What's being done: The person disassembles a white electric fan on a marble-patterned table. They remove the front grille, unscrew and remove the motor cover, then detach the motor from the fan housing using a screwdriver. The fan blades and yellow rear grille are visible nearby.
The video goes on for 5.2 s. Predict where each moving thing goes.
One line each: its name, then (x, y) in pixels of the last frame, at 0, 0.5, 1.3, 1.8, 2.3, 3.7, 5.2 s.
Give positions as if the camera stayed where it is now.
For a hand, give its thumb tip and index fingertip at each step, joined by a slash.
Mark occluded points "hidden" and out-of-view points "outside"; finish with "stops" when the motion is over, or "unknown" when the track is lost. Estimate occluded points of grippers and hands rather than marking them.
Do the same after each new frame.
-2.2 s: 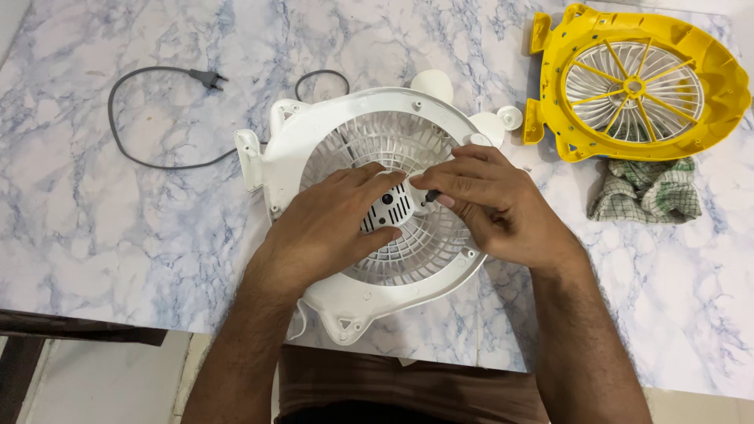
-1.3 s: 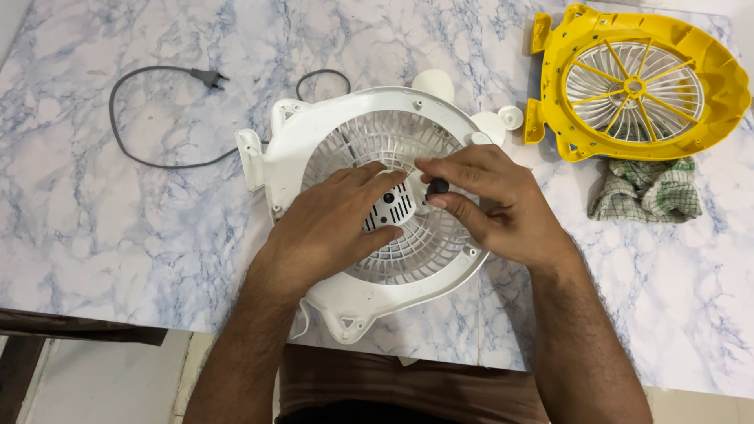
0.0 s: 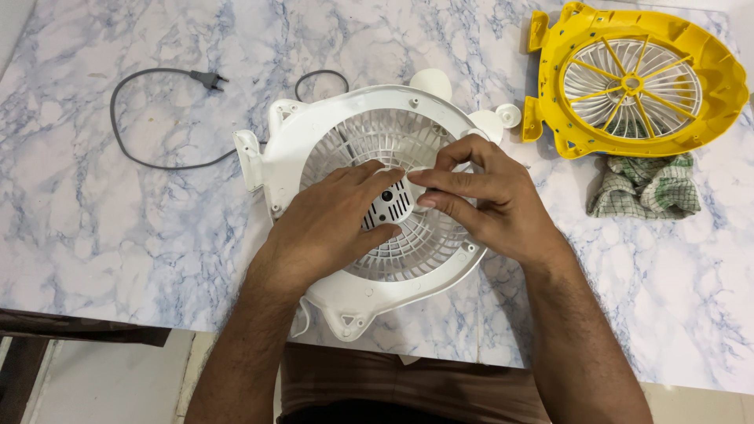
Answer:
white fan housing with motor: (375, 200) (375, 199) (377, 188) (371, 185) (378, 186) (374, 186) (370, 184)
left hand: (398, 236)/(395, 169) (398, 237)/(396, 169) (382, 231)/(384, 164) (400, 202)/(380, 152) (412, 216)/(408, 171) (408, 217)/(399, 163) (407, 215)/(396, 161)
right hand: (421, 210)/(412, 174) (423, 229)/(419, 186) (437, 202)/(416, 180) (424, 207)/(410, 175) (427, 211)/(414, 181) (420, 211)/(408, 186) (418, 211)/(410, 178)

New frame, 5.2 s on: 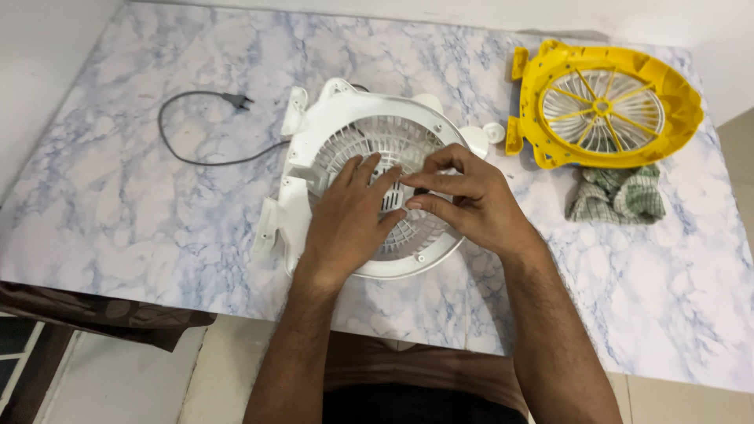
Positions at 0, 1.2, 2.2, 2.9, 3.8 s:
right hand: (413, 207)/(406, 177) (426, 197)/(410, 166) (427, 191)/(409, 162) (414, 204)/(403, 176) (434, 203)/(410, 181)

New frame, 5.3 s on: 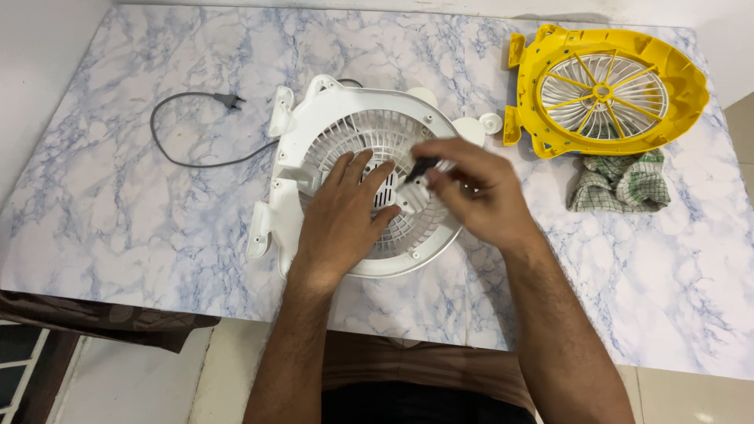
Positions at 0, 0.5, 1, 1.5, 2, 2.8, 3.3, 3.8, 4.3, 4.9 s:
left hand: (398, 213)/(388, 165) (398, 216)/(391, 167) (399, 216)/(391, 167) (400, 214)/(391, 166) (408, 214)/(393, 187) (404, 229)/(376, 174) stops
right hand: (432, 179)/(420, 150) (430, 170)/(424, 150) (427, 173)/(421, 154) (421, 185)/(427, 153) (419, 186)/(425, 159) (418, 184)/(408, 157) (413, 190)/(405, 162) (421, 179)/(411, 154) (413, 186)/(406, 161) (430, 175)/(415, 148)

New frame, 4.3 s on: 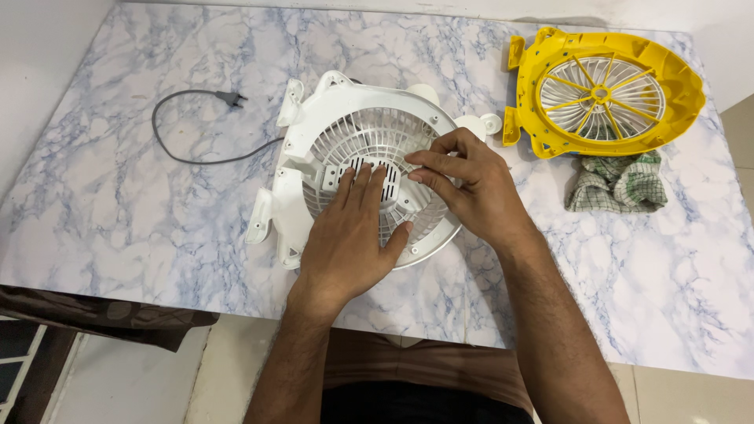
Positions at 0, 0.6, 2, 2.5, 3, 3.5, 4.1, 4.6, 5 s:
white fan housing with motor: (371, 179) (372, 180) (370, 179) (369, 180) (370, 180) (370, 180) (375, 175) (376, 186) (391, 188)
black-handled screwdriver: (426, 167) (430, 164) (423, 169) (424, 166) (415, 180) (415, 184) (448, 158) (440, 159) (434, 162)
left hand: (406, 225)/(375, 170) (407, 226)/(376, 170) (408, 229)/(374, 172) (407, 231)/(375, 173) (409, 231)/(375, 173) (409, 231)/(376, 172) (321, 195)/(288, 152) (342, 236)/(313, 179) (332, 194)/(303, 157)
right hand: (414, 182)/(408, 157) (431, 171)/(416, 144) (419, 183)/(408, 158) (420, 181)/(413, 149) (415, 192)/(407, 165) (418, 191)/(403, 164) (430, 173)/(442, 139) (429, 173)/(440, 138) (428, 174)/(431, 143)

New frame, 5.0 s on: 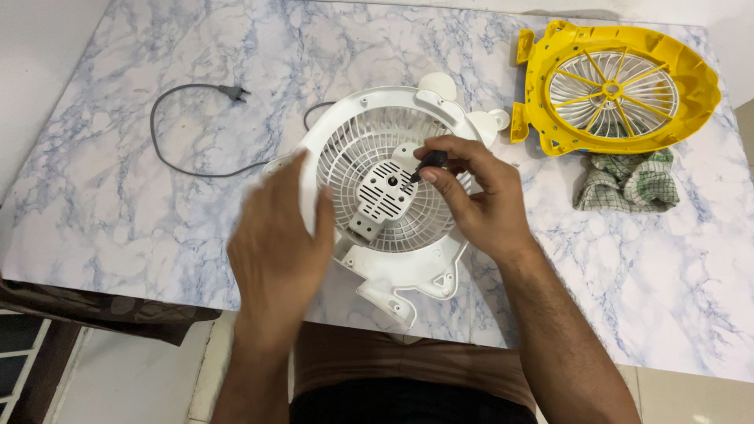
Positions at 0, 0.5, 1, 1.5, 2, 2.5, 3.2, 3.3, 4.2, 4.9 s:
white fan housing with motor: (386, 188) (373, 174) (388, 173) (387, 174) (383, 173) (385, 173) (386, 175) stops
black-handled screwdriver: (430, 163) (426, 166) (437, 170) (433, 167) (430, 175) (423, 174) (419, 171) (419, 172) (415, 173) (413, 180)
left hand: (327, 194)/(298, 156) (309, 171)/(274, 124) (319, 169)/(291, 126) (334, 194)/(276, 163) (345, 219)/(345, 186) (354, 237)/(344, 199) (364, 245)/(355, 210) (364, 245)/(354, 208) (371, 253)/(357, 211) (371, 252)/(360, 209)
right hand: (424, 175)/(427, 143) (425, 171)/(431, 150) (442, 174)/(456, 158) (437, 169)/(452, 156) (427, 177)/(444, 162) (417, 181)/(434, 159) (414, 182)/(422, 158) (415, 183)/(423, 158) (405, 191)/(412, 160) (398, 208)/(392, 170)

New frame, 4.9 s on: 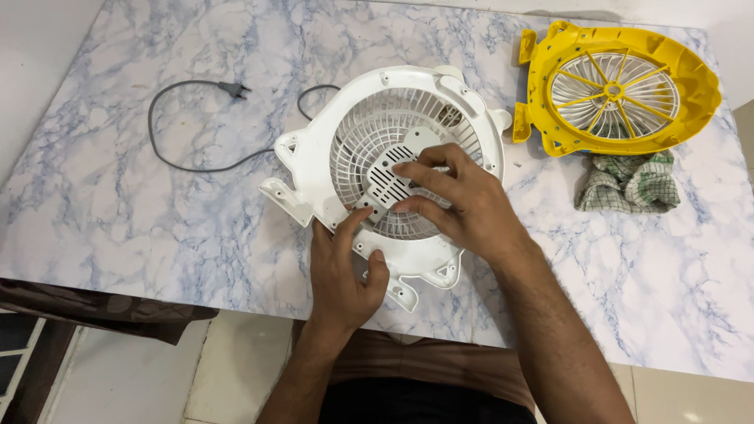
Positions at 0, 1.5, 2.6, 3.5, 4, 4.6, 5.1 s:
right hand: (405, 210)/(400, 172) (414, 192)/(402, 164) (422, 189)/(409, 158) (410, 200)/(411, 170) (432, 184)/(410, 163) (414, 202)/(409, 169) (410, 196)/(405, 165)

